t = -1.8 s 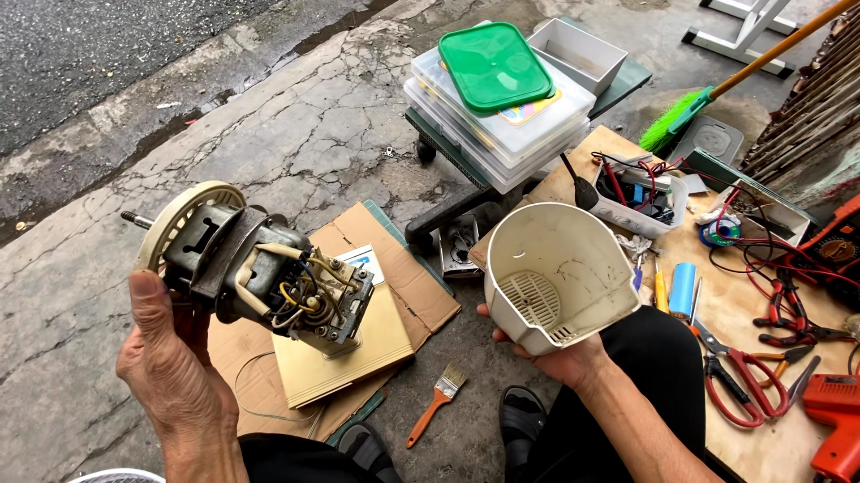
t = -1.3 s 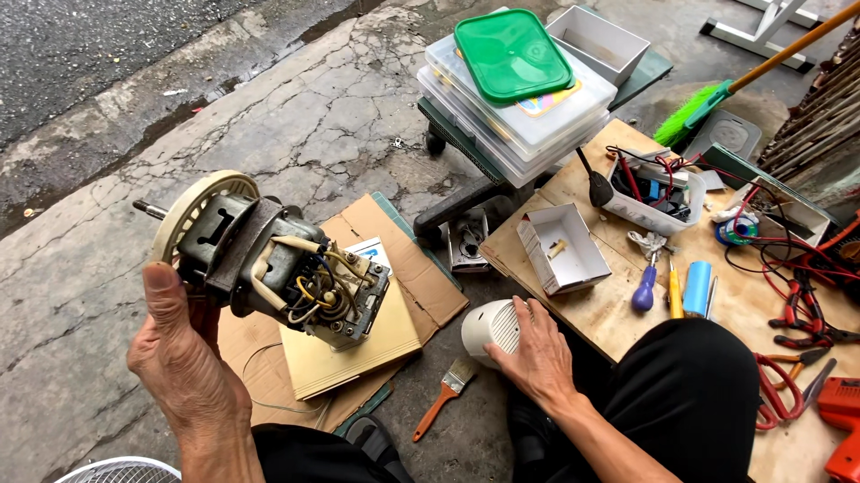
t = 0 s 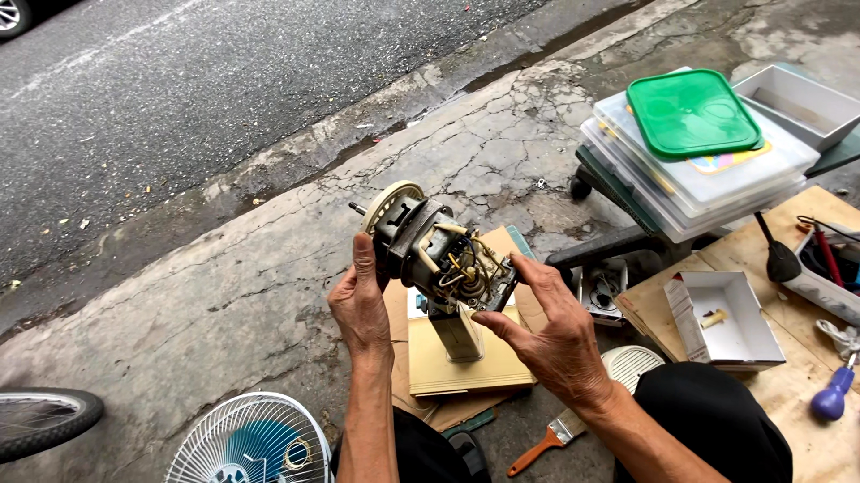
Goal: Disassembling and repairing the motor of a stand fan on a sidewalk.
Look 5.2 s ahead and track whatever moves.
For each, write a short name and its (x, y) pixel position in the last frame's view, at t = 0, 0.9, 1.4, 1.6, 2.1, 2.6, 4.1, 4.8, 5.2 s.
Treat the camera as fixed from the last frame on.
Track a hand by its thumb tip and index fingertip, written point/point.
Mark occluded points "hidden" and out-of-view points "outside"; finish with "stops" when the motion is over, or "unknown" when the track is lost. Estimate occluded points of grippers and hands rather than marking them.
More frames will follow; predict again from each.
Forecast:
stand fan with exposed motor head: (433, 252) (414, 247) stops
left hand: (365, 240)/(393, 267) (347, 236)/(338, 299) (348, 244)/(345, 303) (345, 249)/(339, 308) (356, 273)/(378, 276) (376, 260)/(383, 262) (368, 276)/(377, 274) (371, 282)/(378, 271) (378, 279)/(374, 272)
right hand: (479, 321)/(513, 256) (457, 297)/(500, 216) (464, 293)/(495, 216) (463, 286)/(489, 221) (473, 261)/(490, 209) (475, 253)/(489, 203) (489, 250)/(489, 204) unknown

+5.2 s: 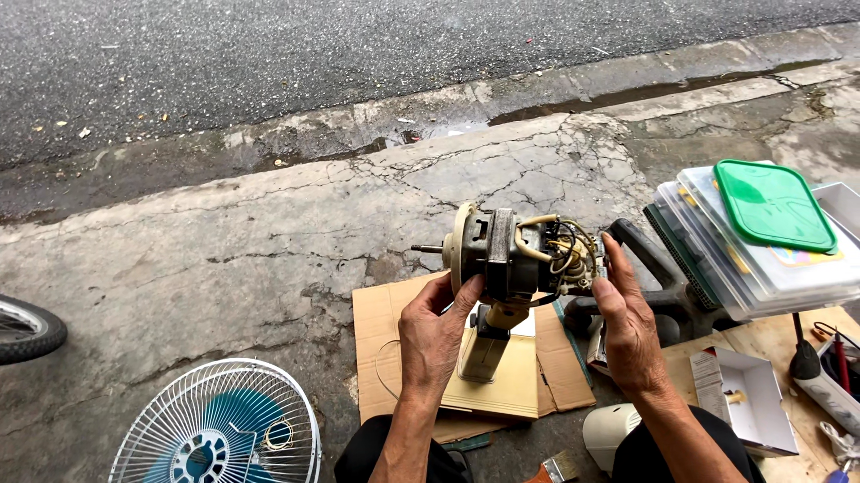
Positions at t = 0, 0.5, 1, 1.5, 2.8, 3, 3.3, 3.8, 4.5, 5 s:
stand fan with exposed motor head: (519, 255) (520, 259) (528, 262) (537, 257) (579, 246) (579, 242) (576, 240) (564, 242) (555, 269) (559, 285)
left hand: (486, 280)/(468, 272) (467, 276)/(475, 273) (470, 281)/(437, 255) (534, 320)/(452, 268) (526, 247)/(486, 200) (556, 240)/(546, 219) (563, 242)/(558, 233) (551, 266)/(546, 242) (536, 307)/(530, 283) (556, 344)/(524, 292)
right hand: (601, 280)/(606, 236) (597, 303)/(607, 253) (552, 341)/(606, 297) (501, 378)/(533, 321) (628, 383)/(621, 350) (670, 309)/(663, 282) (630, 250)/(628, 223) (570, 275)/(586, 218) (566, 308)/(612, 236) (567, 328)/(611, 253)

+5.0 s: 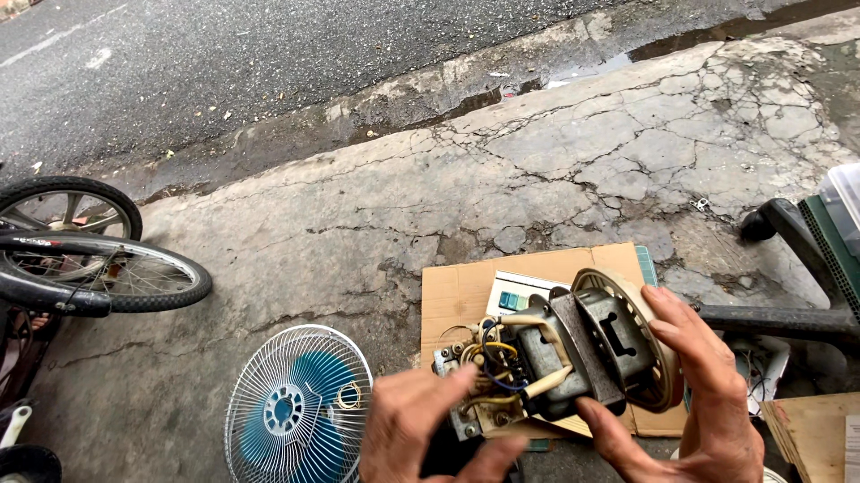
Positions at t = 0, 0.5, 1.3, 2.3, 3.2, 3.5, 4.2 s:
stand fan with exposed motor head: (559, 357) (547, 371) (559, 325) (558, 312) (556, 302) (555, 301) (535, 285)
left hand: (541, 436)/(485, 376) (519, 434)/(461, 304) (521, 371)/(490, 252) (464, 355)/(441, 294) (458, 346)/(444, 295) (458, 339)/(445, 288) (446, 292)/(450, 249)
right hand: (576, 407)/(649, 321) (586, 403)/(659, 327) (587, 348)/(653, 259) (770, 387)/(775, 339) (738, 456)/(723, 432) (740, 455)/(722, 434) (766, 465)/(738, 436)

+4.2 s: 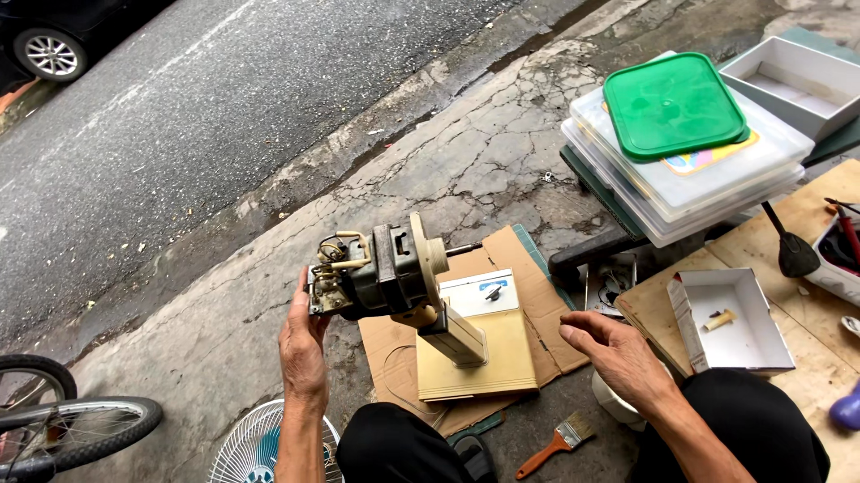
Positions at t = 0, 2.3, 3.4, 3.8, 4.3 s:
purple-handled screwdriver: (847, 407) hidden (522, 289) stops
left hand: (301, 297)/(306, 269) (298, 249)/(320, 230) (439, 296)/(405, 270) stops

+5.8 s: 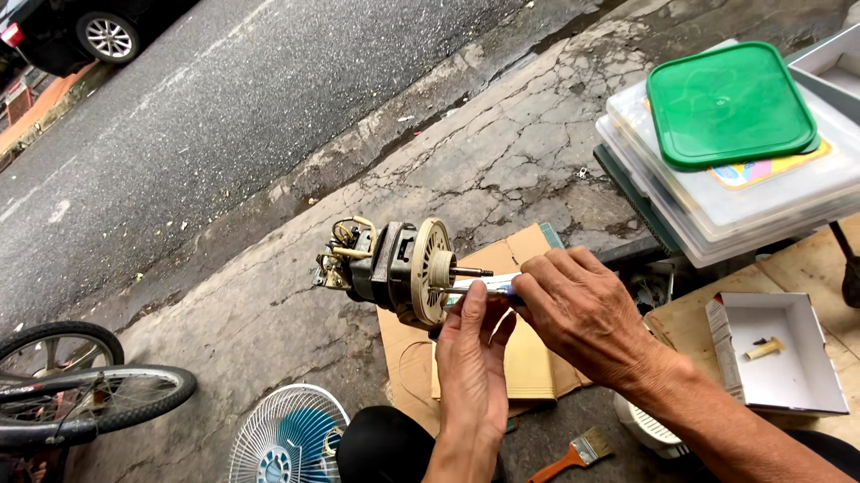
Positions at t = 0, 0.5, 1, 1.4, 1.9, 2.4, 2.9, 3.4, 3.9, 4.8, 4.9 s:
purple-handled screwdriver: (508, 294) (530, 298) (527, 289) (530, 294) (529, 311) (527, 295) stops
right hand: (508, 285)/(529, 294) (574, 262)/(580, 317) (570, 267)/(572, 303) (562, 283)/(558, 299) (569, 277)/(556, 313) (570, 283)/(571, 301) (559, 302)/(555, 307) (561, 309)/(553, 294) (567, 294)/(549, 298) (574, 281)/(554, 310) (562, 302)/(553, 302)

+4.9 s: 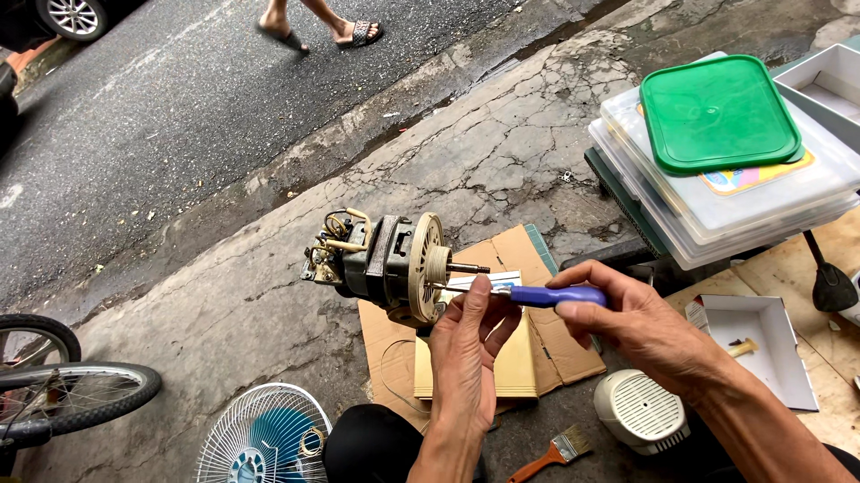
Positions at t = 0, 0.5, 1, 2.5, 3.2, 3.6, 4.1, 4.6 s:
purple-handled screwdriver: (528, 295) (528, 296) (530, 291) (521, 301) (485, 296) (524, 303) (531, 301) (531, 296)
left hand: (477, 283)/(484, 283) (482, 285)/(487, 287) (488, 283)/(490, 284) (471, 295)/(483, 279) (430, 292)/(441, 288) (430, 286)/(437, 290) (427, 290)/(434, 294) (433, 290)/(436, 287)
right hand: (562, 296)/(552, 297) (562, 300)/(554, 296) (563, 307)/(554, 287) (528, 307)/(510, 302) (477, 304)/(495, 302) (467, 303)/(484, 294) (464, 299)/(480, 298) (461, 296)/(481, 299)

